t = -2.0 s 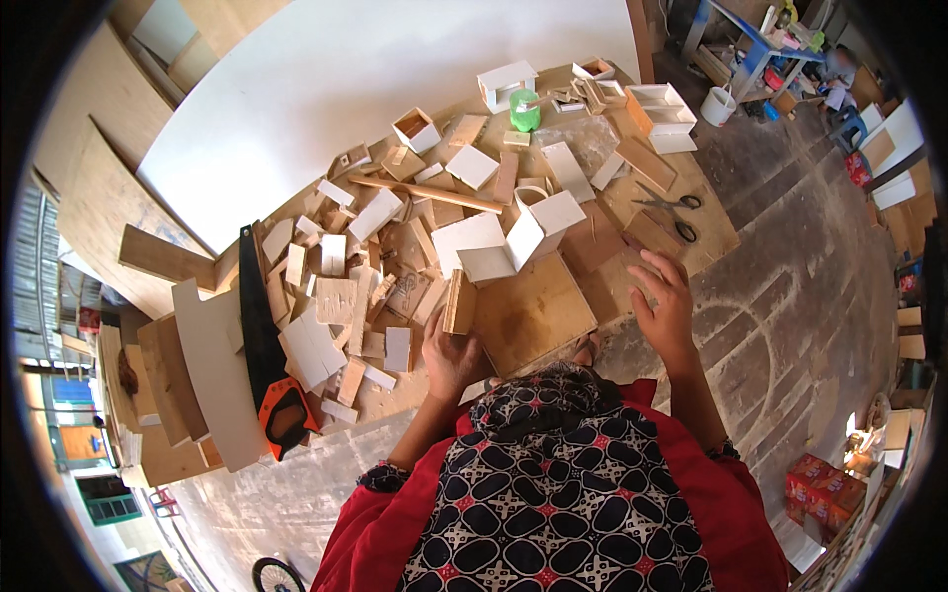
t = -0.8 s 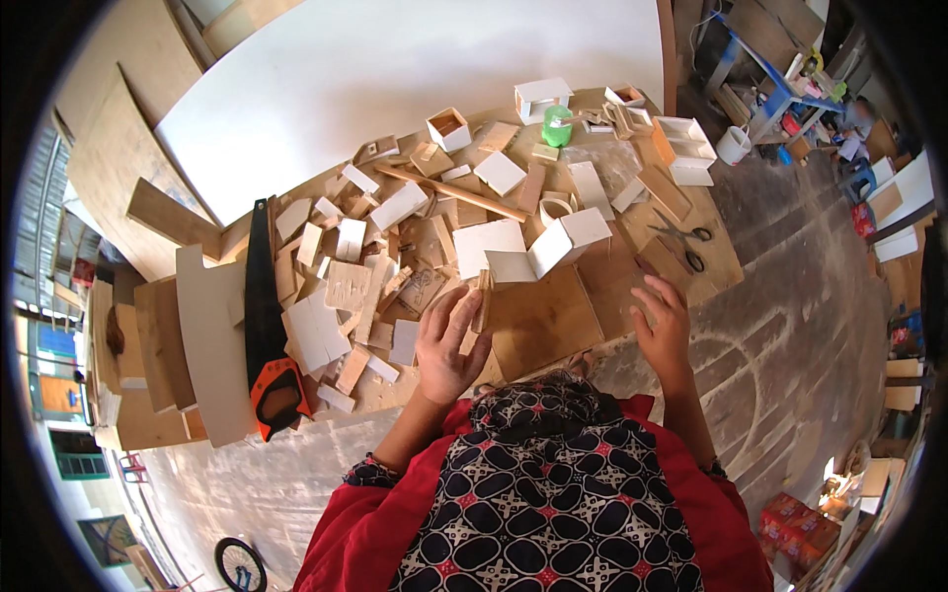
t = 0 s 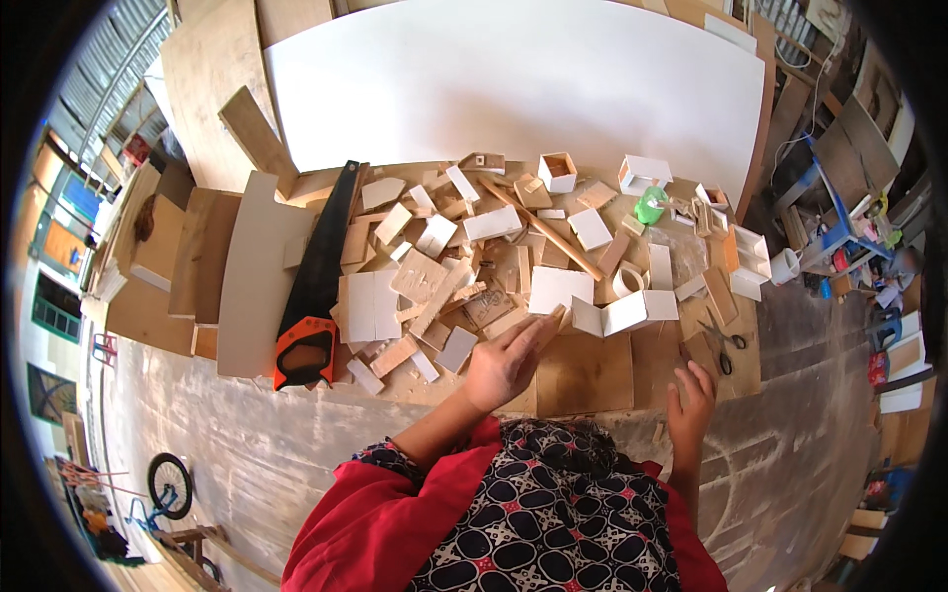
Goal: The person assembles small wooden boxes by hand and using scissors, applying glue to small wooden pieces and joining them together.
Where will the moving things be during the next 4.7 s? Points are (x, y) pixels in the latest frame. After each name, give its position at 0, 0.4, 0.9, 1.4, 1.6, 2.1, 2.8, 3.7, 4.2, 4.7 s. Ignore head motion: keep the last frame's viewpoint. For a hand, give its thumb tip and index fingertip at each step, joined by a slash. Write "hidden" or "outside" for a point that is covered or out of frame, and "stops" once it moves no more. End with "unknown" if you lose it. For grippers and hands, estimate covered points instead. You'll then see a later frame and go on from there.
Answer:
larger rectangular plywood panel: (551, 320) (453, 311) (424, 305) (421, 303) stops
small square plywood piece: (532, 191) (532, 191) (532, 191) (536, 198) (527, 187) (524, 304) (461, 373) (526, 425) (595, 441) (635, 419)
tiny wooden block: hidden hidden hidden hidden hidden (503, 300) (465, 374) (660, 431) stops
left hand: (533, 350)/(546, 317) (430, 298)/(430, 276) (413, 262)/(403, 241) (536, 203)/(522, 178) (529, 202)/(519, 179) (515, 324)/(510, 280) (449, 391)/(471, 354) (492, 388)/(544, 413) (598, 438)/(606, 438) (601, 391)/(651, 396)
right hand: (675, 387)/(681, 372) (685, 386)/(691, 368) (689, 401)/(696, 381) (691, 450)/(702, 438) (691, 476)/(701, 466) (643, 412)/(654, 388) (476, 389)/(474, 340) (547, 384)/(553, 402) (611, 418)/(618, 417) (710, 366)/(720, 341)

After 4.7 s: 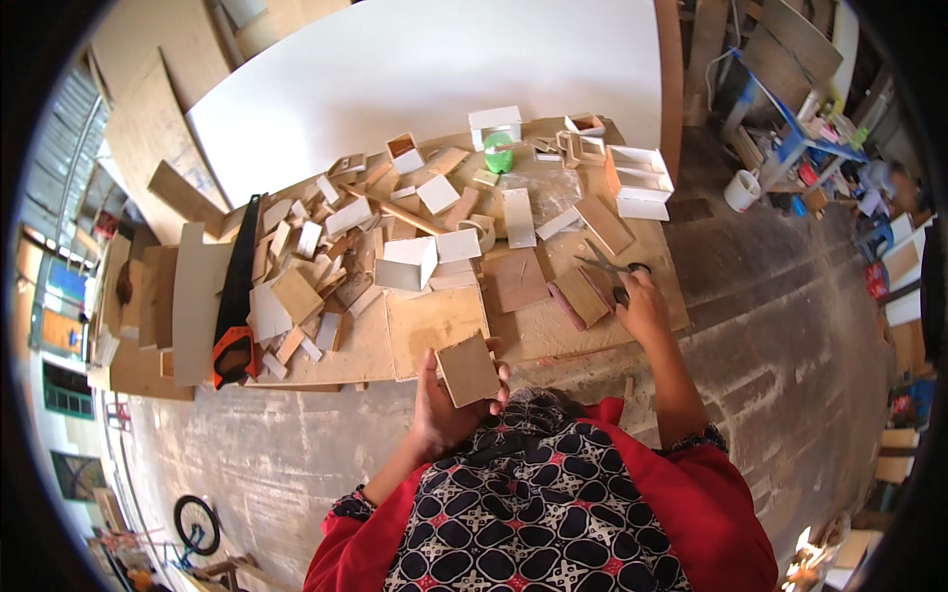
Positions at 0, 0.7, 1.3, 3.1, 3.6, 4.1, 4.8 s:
small square plywood piece: (468, 370) (517, 349) (512, 347) (533, 358) (522, 356) (427, 351) (374, 302)
black-handled scissors: (613, 271) (614, 268) (635, 321) (624, 278) (625, 268) stops
left hand: (423, 344)/(495, 345) (498, 348)/(503, 335) (491, 346)/(500, 336) (513, 371)/(521, 341) (504, 377)/(519, 372) (428, 367)/(427, 354) (387, 321)/(385, 313)
right hand: (618, 305)/(624, 275) (624, 291)/(627, 274) (633, 330)/(619, 311) (622, 300)/(635, 264) (546, 346)/(540, 353) (479, 353)/(475, 337) (529, 344)/(524, 335)

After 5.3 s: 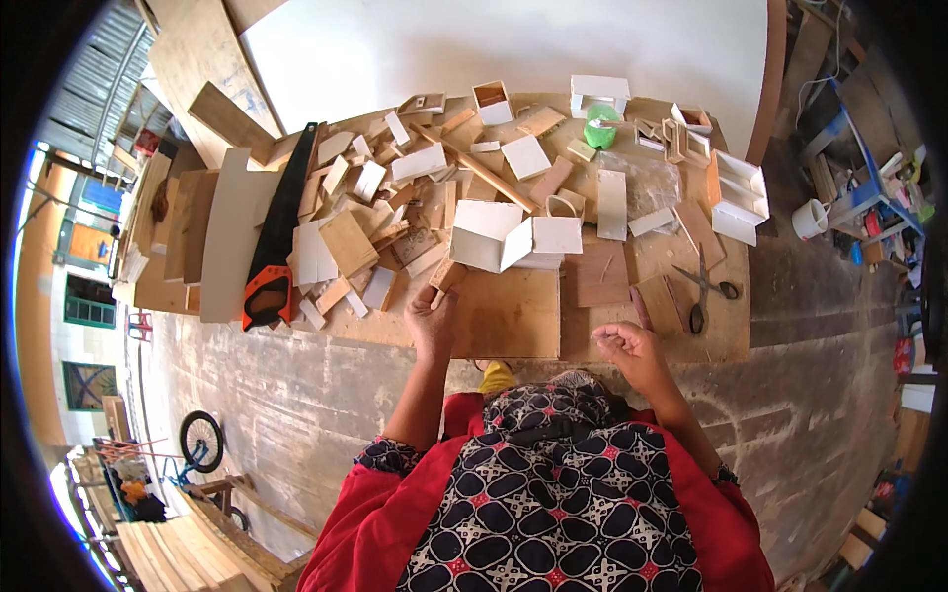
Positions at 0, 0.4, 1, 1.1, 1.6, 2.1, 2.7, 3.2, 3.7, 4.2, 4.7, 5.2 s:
narrow white wooden strip: (650, 222) (650, 222) (650, 222) (650, 222) (650, 222) (650, 222) (650, 222) (650, 222) (648, 219) (627, 387) (629, 478) (595, 492)
left hand: (452, 289)/(452, 279) (453, 291)/(451, 301) (449, 293)/(445, 287) (450, 292)/(448, 278) (451, 290)/(446, 272) (430, 315)/(413, 283) (424, 332)/(433, 357) (536, 366)/(526, 378) (540, 360)/(534, 367) (603, 391)/(592, 400) (601, 461)/(597, 469) (569, 502)/(578, 493)
right hand: (601, 344)/(597, 334) (602, 342)/(598, 334) (604, 341)/(601, 333) (605, 341)/(601, 331) (605, 342)/(603, 332) (617, 348)/(615, 339) (662, 321)/(661, 313) (660, 243)/(658, 228) (641, 237)/(648, 229) (629, 385)/(645, 367) (602, 489)/(639, 481) (634, 510)/(618, 493)

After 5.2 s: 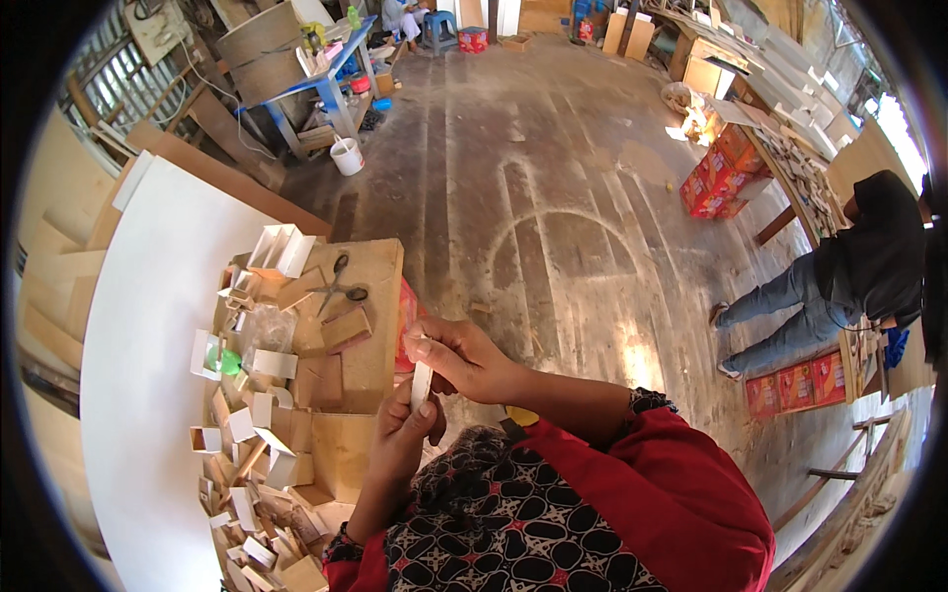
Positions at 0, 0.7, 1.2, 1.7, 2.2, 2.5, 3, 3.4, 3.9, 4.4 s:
small square plywood piece: (313, 496) (313, 496) (313, 496) (313, 496) (313, 496) (313, 496) (313, 496) (313, 496) (313, 492) (357, 545)
narrow white wooden strip: (422, 380) (446, 380) (420, 413) (388, 362) (368, 374) (363, 401) (320, 335) (328, 320) hidden hidden
left hand: (428, 403)/(443, 393) (427, 417)/(444, 431) (410, 429)/(423, 448) (389, 401)/(399, 408) (375, 391)/(388, 391) (383, 415)/(390, 410) (367, 504)/(370, 500) (345, 505)/(328, 513) (341, 490)/(311, 489) (369, 542)/(367, 534)
right hand: (415, 345)/(415, 360) (448, 329)/(446, 339) (414, 329)/(416, 343) (368, 335)/(382, 345) (329, 314)/(338, 321) (355, 395)/(356, 400) (312, 326)/(316, 329) (312, 310)/(313, 307) (325, 300)/(314, 287) (320, 504)/(314, 506)

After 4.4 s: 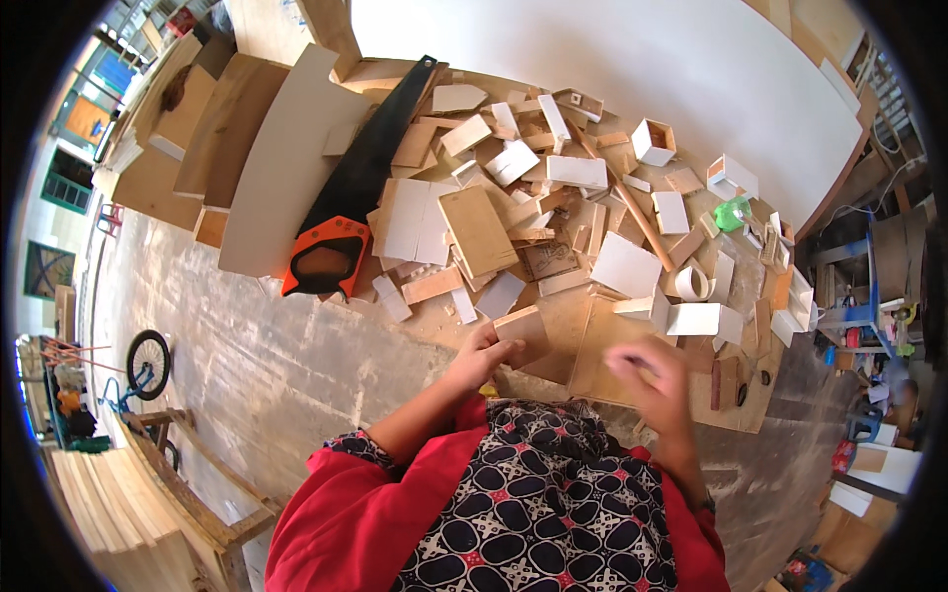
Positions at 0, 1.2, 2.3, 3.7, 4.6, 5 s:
larger rectangular plywood panel: (477, 231) (477, 231) (477, 231) (477, 231) (477, 231) (487, 207)
small square plywood piece: (523, 334) (452, 339) (488, 332) (499, 331) stops
small cream wooden block: (465, 135) (465, 135) (465, 135) (465, 135) (441, 131) hidden
left hand: (518, 343)/(524, 335) (443, 347)/(456, 339) (490, 338)/(499, 328) (504, 347)/(502, 336) (510, 349)/(509, 332) (513, 351)/(512, 330)
right hand: (621, 361)/(619, 350) (513, 288)/(520, 269) (527, 362)/(527, 345) (534, 134)/(525, 118) (442, 162)/(437, 126) (478, 209)/(464, 182)

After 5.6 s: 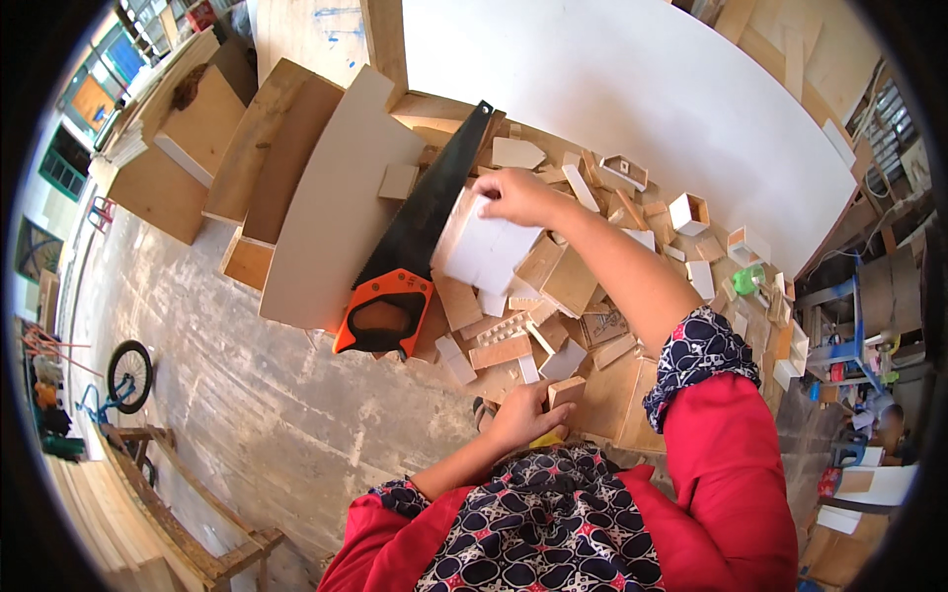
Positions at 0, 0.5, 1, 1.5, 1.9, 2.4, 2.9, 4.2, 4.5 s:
small square plywood piece: (566, 392) (565, 392) (539, 388) (578, 383) (607, 340) (594, 367) stops
wide white panel with a seam: (484, 243) (474, 244) (511, 233) (501, 240) stops
green pencil: hidden hidden hidden hidden hidden hidden hidden (726, 353) (735, 374)
left hand: (568, 408)/(564, 385) (568, 407)/(560, 395) (548, 395)/(544, 392) (571, 391)/(574, 361) (588, 374)/(598, 340) (585, 376)/(597, 341) (612, 393)/(624, 356) (613, 399)/(618, 363) (611, 398)/(619, 362)
right hand: (481, 216)/(474, 200) (504, 237)/(506, 225) (488, 279)/(490, 225) (597, 443)/(594, 430) (661, 433)/(660, 427) (693, 421)/(693, 418) (720, 407)/(718, 405) (729, 341)/(728, 345) (749, 358)/(745, 361)

